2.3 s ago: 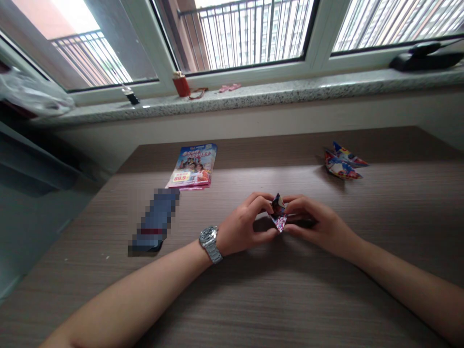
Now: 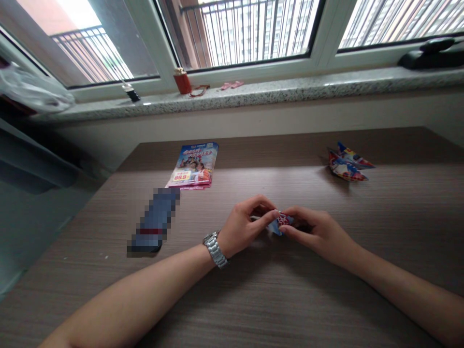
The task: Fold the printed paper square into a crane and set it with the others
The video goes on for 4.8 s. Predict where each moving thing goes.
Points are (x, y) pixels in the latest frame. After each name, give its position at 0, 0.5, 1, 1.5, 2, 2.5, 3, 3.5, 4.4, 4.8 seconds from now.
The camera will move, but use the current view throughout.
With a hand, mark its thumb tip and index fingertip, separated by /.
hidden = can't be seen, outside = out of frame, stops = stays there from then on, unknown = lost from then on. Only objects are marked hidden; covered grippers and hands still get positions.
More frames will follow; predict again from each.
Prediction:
folded colorful printed paper: (279, 221) (280, 223) (279, 216) (285, 217) (284, 213) (283, 214) (283, 214) (283, 215) (286, 209) (285, 213)
left hand: (282, 216)/(277, 215) (284, 218)/(278, 219) (276, 209)/(272, 209) (280, 216)/(276, 221) (279, 214)/(277, 215) (281, 216)/(278, 213) (280, 216)/(277, 212) (278, 217)/(279, 212) (286, 239)/(290, 209) (287, 241)/(287, 212)
right hand: (282, 229)/(278, 223) (283, 227)/(281, 227) (285, 221)/(281, 224) (290, 212)/(283, 219) (292, 211)/(288, 225) (292, 213)/(289, 228) (292, 212)/(289, 222) (292, 214)/(294, 226) (290, 213)/(281, 192) (284, 226)/(276, 196)

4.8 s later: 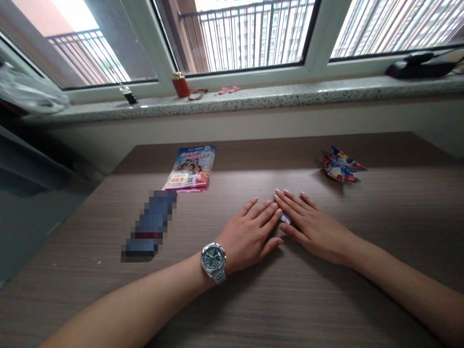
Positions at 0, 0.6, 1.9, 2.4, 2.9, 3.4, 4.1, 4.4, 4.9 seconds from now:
folded colorful printed paper: (282, 215) (279, 214) (280, 212) (276, 207) (274, 212) (273, 218) stops
left hand: (284, 243)/(284, 214) (287, 250)/(286, 217) (286, 250)/(286, 222) (282, 237)/(277, 212) (275, 231)/(278, 210) (274, 229)/(276, 215) (276, 232)/(276, 219) (276, 230)/(279, 220) (274, 226)/(280, 218)
right hand: (281, 227)/(273, 199) (279, 233)/(274, 198) (283, 224)/(274, 199) (287, 221)/(275, 199) (288, 223)/(274, 207) (287, 226)/(272, 216) (287, 227)/(274, 222) (288, 225)/(275, 222) (289, 222)/(277, 219)

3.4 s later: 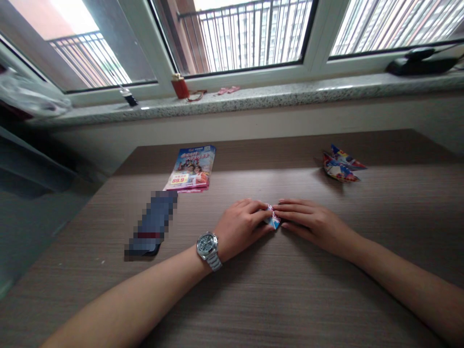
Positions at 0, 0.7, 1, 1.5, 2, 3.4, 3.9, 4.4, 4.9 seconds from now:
left hand: (274, 228)/(275, 215) (276, 231)/(276, 219) (276, 229)/(278, 219) (273, 225)/(280, 218) (274, 228)/(272, 203) (271, 222)/(275, 203) (272, 219)/(275, 202) (272, 217)/(276, 210) (270, 221)/(277, 214)
right hand: (287, 225)/(272, 215) (286, 226)/(274, 222) (287, 224)/(275, 221) (288, 222)/(277, 219) (287, 226)/(277, 221) (292, 216)/(284, 210) (290, 221)/(282, 200) (291, 222)/(280, 209) (287, 220)/(275, 211)

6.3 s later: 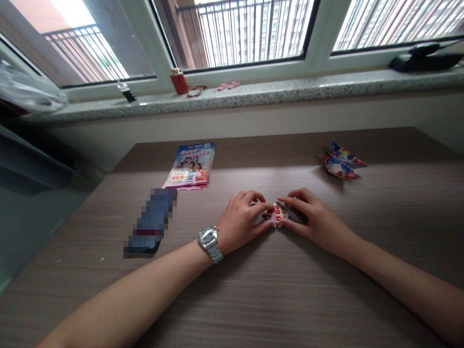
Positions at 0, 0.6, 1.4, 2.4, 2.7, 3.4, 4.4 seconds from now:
folded colorful printed paper: (278, 214) (277, 214) (280, 218) (278, 201) (278, 200) (278, 203) (278, 210)
left hand: (274, 223)/(276, 209) (276, 225)/(276, 207) (276, 221)/(276, 217) (268, 201)/(260, 203) (266, 203)/(259, 197) (269, 218)/(268, 212) (275, 225)/(275, 215)
right hand: (282, 220)/(276, 203) (282, 220)/(276, 203) (288, 220)/(284, 218) (298, 200)/(294, 199) (299, 199)/(294, 198) (295, 209)/(292, 191) (288, 222)/(286, 220)

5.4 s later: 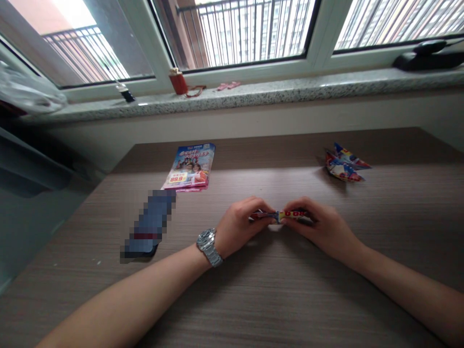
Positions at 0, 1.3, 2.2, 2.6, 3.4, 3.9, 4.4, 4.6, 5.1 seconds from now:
folded colorful printed paper: (280, 216) (278, 204) (276, 203) (274, 203) (280, 205) (276, 204) (272, 204) (272, 205) (277, 204)
left hand: (274, 222)/(273, 216) (283, 239)/(282, 209) (281, 239)/(284, 209) (283, 240)/(282, 208) (284, 243)/(283, 210) (286, 244)/(283, 209) (278, 240)/(279, 208) (268, 224)/(275, 207) (265, 222)/(272, 207)
right hand: (286, 220)/(288, 215) (286, 218)/(278, 205) (279, 234)/(276, 199) (280, 237)/(276, 199) (301, 227)/(297, 196) (287, 228)/(282, 194) (282, 233)/(277, 198) (282, 232)/(276, 198) (295, 228)/(289, 196)

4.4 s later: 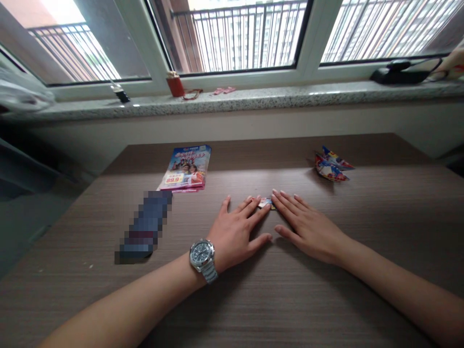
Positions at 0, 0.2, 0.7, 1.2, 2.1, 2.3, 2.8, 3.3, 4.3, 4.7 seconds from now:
folded colorful printed paper: (267, 203) (267, 204) (271, 203) (271, 207) (274, 201) (283, 206) (285, 206) (282, 207) stops
left hand: (272, 237)/(273, 206) (263, 222)/(269, 206) (261, 220)/(266, 206) (263, 216)/(266, 207) (267, 213)/(271, 195) (274, 222)/(280, 203) (274, 223)/(286, 205) (275, 223)/(284, 205) (272, 222)/(280, 204) (270, 226)/(281, 204)
right hand: (276, 230)/(271, 198) (276, 229)/(270, 198) (288, 225)/(282, 196) (286, 224)/(278, 200) (286, 217)/(281, 214) (285, 217)/(280, 211) (281, 217)/(280, 214) (283, 217)/(279, 213) (281, 219)/(277, 213) (281, 224)/(276, 215)

